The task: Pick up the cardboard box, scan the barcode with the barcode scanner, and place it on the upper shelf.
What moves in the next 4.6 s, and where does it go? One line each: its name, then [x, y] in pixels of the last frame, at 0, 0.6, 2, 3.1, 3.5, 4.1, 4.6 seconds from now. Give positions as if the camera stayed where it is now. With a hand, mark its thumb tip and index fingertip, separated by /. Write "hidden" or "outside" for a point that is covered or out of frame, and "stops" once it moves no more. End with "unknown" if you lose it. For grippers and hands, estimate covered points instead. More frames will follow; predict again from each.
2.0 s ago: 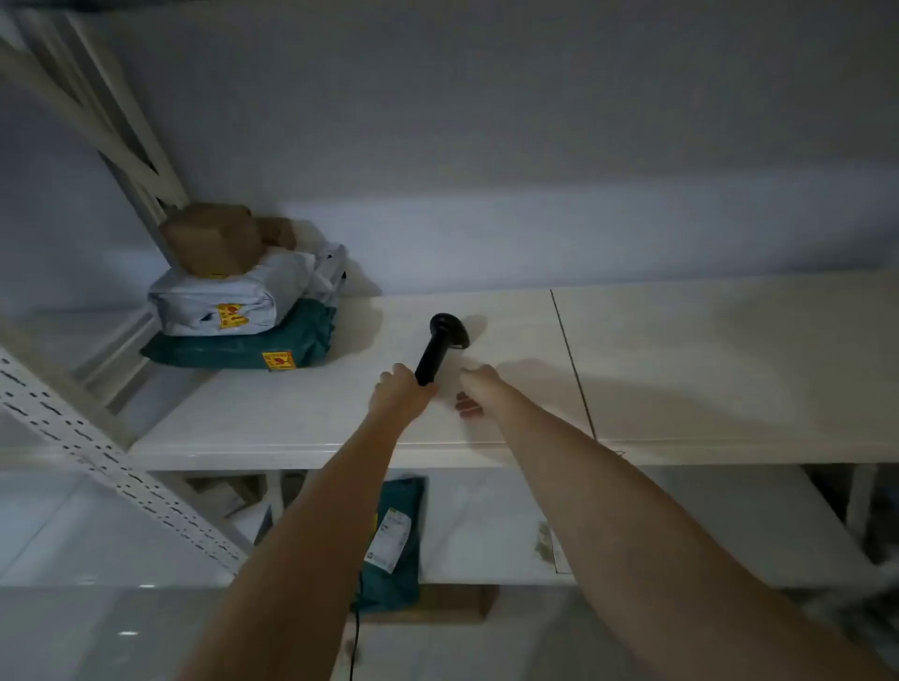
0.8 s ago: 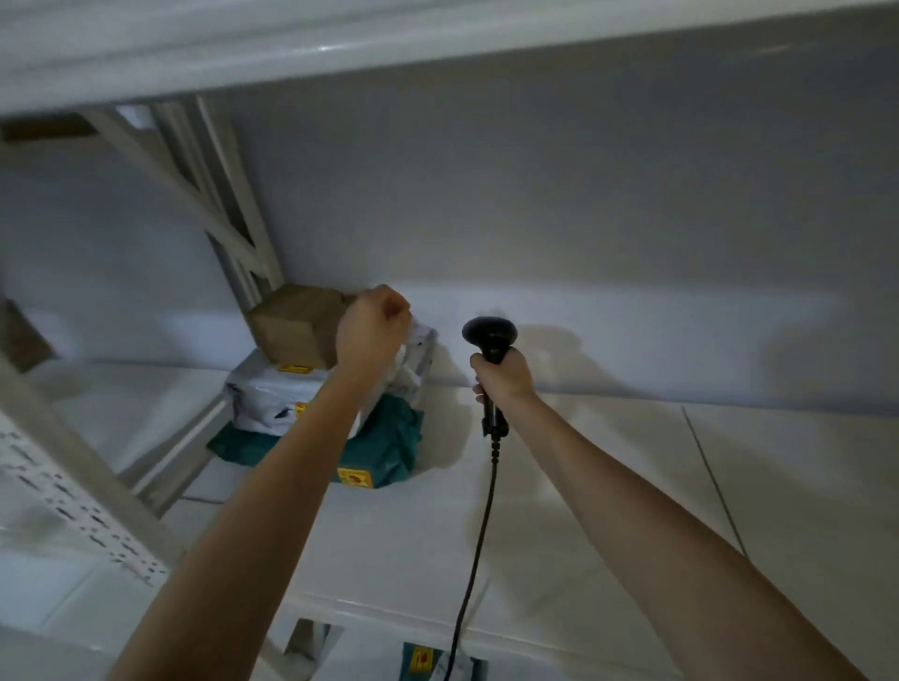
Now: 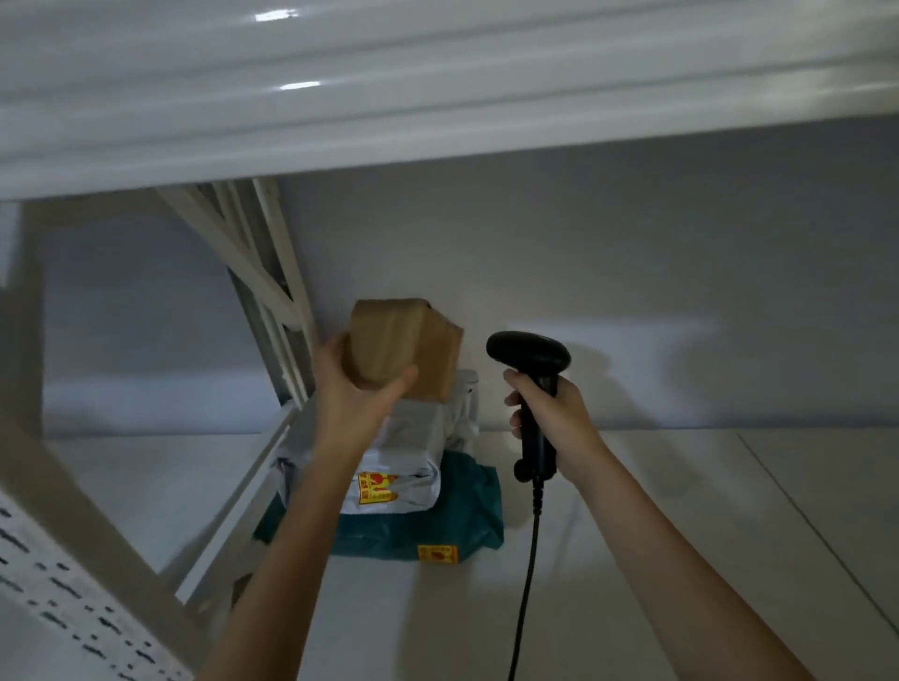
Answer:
black barcode scanner: [534, 396] [729, 446] [849, 520] [887, 667] outside [839, 647] [690, 542]
small taped cardboard box: [400, 348] [614, 428] [713, 467] [682, 455] [665, 456] [654, 453] [572, 462]
left hand: [415, 367]/[349, 330] [628, 501]/[559, 382] [739, 560]/[693, 375] [697, 519]/[636, 403] [678, 523]/[619, 411] [688, 528]/[616, 415] [598, 516]/[528, 415]
right hand: [506, 375]/[508, 383] [678, 419]/[673, 404] [755, 495]/[770, 466] [769, 616]/[794, 647] [757, 630]/[776, 663] [746, 615]/[757, 615] [652, 520]/[661, 526]

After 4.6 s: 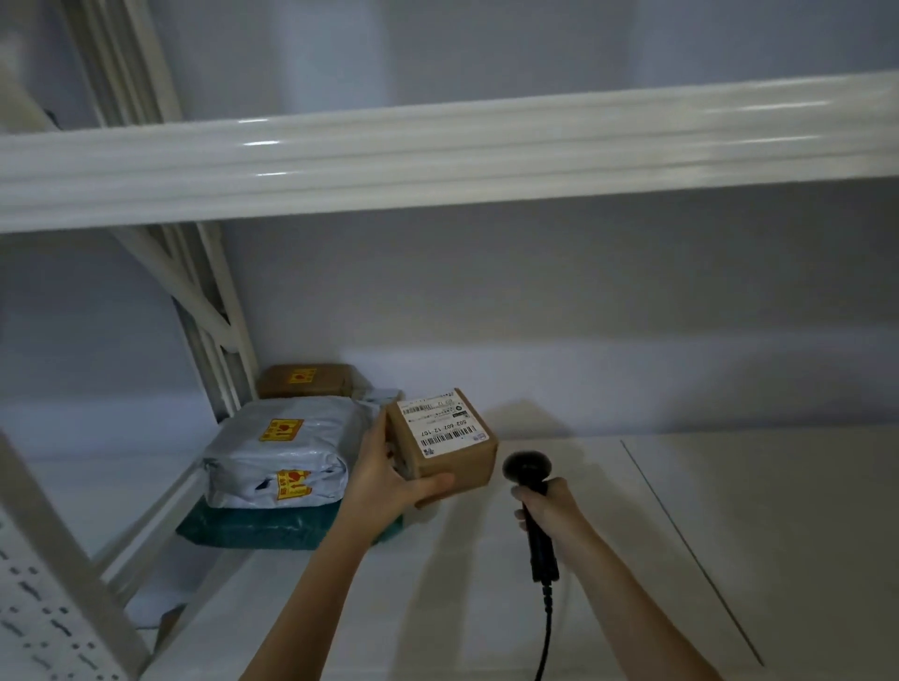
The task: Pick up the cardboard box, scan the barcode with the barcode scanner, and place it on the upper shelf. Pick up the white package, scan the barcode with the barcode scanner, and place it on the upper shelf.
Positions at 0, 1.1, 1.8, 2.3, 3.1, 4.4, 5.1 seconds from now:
black barcode scanner: [535, 506] [521, 535] stops
small taped cardboard box: [441, 444] [422, 445] hidden outside outside hidden hidden
white plastic package: [285, 449] [285, 449] [285, 449] [285, 449] [285, 449] [292, 448] [332, 410]
left hand: [454, 481]/[408, 407] [418, 465]/[394, 399] unknown
right hand: [515, 495]/[521, 499] [442, 452]/[454, 386] unknown

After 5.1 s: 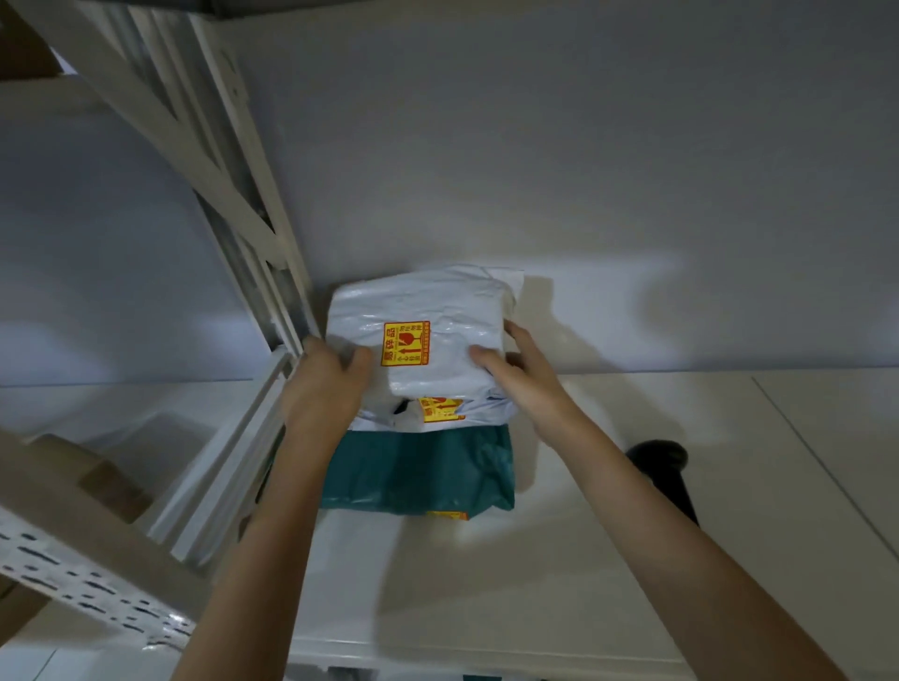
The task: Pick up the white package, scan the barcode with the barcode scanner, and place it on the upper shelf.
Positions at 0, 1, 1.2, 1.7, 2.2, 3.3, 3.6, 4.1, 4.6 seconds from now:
black barcode scanner: [667, 477] [667, 477] [667, 477] [667, 477] [688, 520] [752, 472] [742, 477] [736, 463] [716, 459]
white plastic package: [421, 348] [629, 395] [633, 395] [626, 413] [610, 413] [582, 408] [579, 413] [574, 410] [561, 396]
left hand: [358, 345]/[330, 352] [604, 388]/[582, 375] [598, 406]/[565, 365] [594, 436]/[584, 404] [587, 423]/[575, 396] [566, 419]/[554, 390] [565, 428]/[549, 394] [556, 421]/[544, 391] [547, 403]/[536, 395]
right hand: [469, 347]/[490, 318] [732, 446]/[760, 359] [710, 397]/[672, 376] [669, 448]/[649, 407] [641, 482]/[658, 510] [735, 501]/[773, 500] [726, 504]/[755, 502] [728, 492]/[759, 495] [686, 423]/[685, 438]

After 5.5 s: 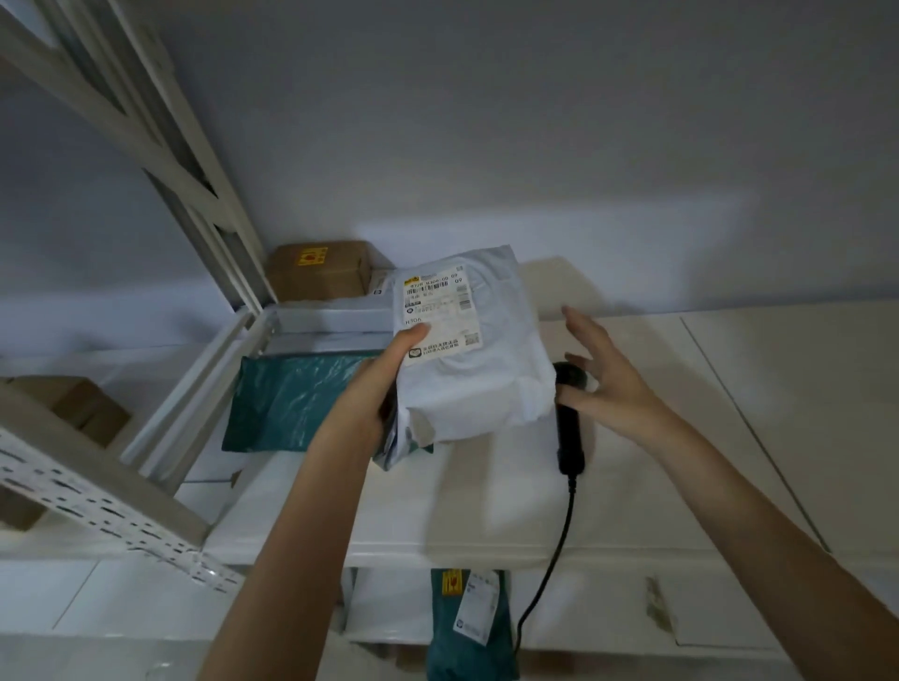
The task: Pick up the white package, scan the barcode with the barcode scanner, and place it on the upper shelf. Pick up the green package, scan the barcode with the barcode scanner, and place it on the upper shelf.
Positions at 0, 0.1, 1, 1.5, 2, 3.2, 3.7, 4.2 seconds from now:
green plastic package: [309, 403] [309, 403] [309, 403] [309, 403] [309, 403] [309, 403] [324, 405] [336, 406]
right hand: [539, 385]/[562, 307] [532, 413]/[541, 296] unknown

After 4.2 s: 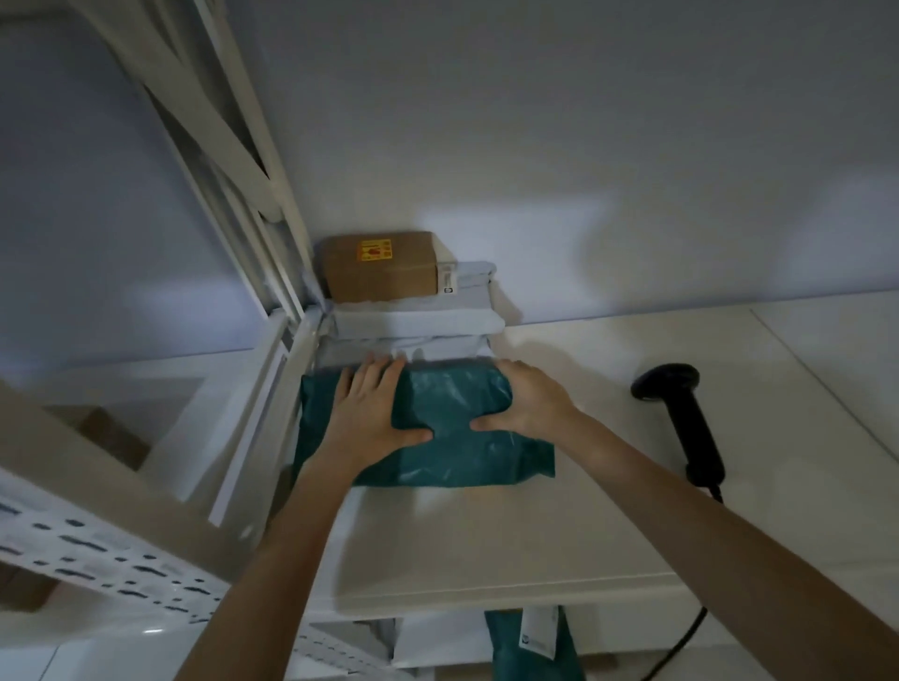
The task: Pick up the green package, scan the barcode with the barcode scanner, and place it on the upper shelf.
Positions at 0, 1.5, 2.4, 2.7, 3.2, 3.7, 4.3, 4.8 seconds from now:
black barcode scanner: [685, 417] [685, 417] [685, 417] [686, 419] [695, 395] [739, 365] [722, 369] [735, 372]
green plastic package: [428, 424] [560, 401] [627, 382] [611, 372] [571, 344] [580, 347] [566, 349] [567, 338]
left hand: [441, 431]/[400, 351] [527, 395]/[503, 383] [593, 426]/[584, 409] [564, 395]/[552, 382] [530, 351]/[508, 340] [540, 331]/[521, 327] [531, 335]/[507, 325] [530, 337]/[508, 323]
right hand: [466, 429]/[480, 368] [618, 452]/[595, 435] [682, 419]/[650, 396] [692, 401]/[712, 401] [680, 402]/[684, 401] [753, 402]/[786, 412] [741, 409]/[777, 417] [748, 412]/[784, 425]

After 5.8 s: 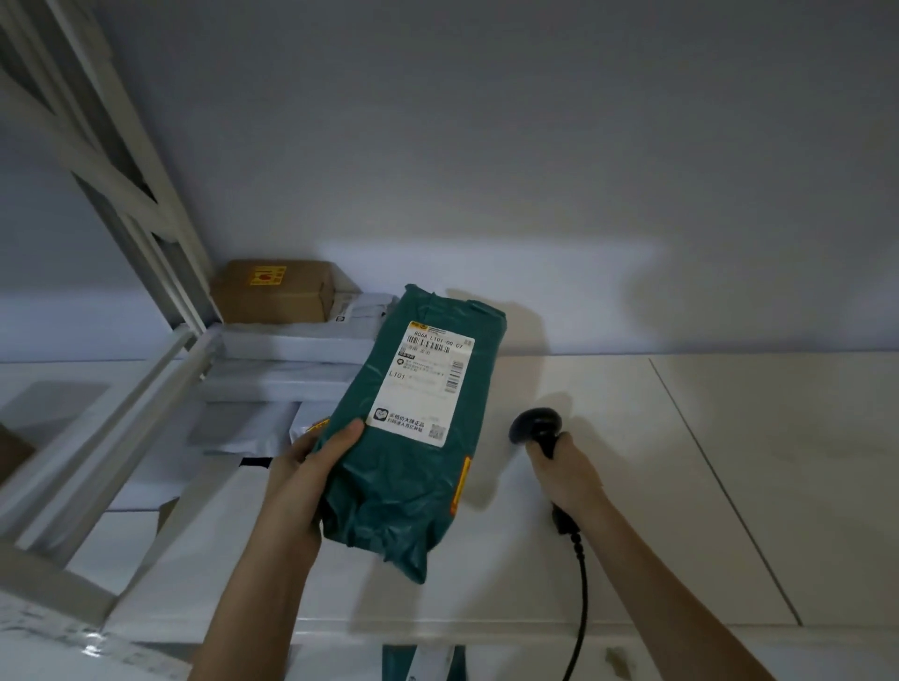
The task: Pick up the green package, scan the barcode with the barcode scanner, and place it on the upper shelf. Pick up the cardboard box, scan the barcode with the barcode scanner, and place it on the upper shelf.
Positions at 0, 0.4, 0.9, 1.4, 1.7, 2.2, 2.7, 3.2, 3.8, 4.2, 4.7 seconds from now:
green plastic package: [414, 424] [420, 438] [439, 580] hidden hidden hidden outside outside outside hidden hidden
left hand: [362, 426]/[361, 420] [344, 449]/[349, 428] unknown
right hand: [528, 441]/[546, 453] [440, 543]/[480, 421] unknown

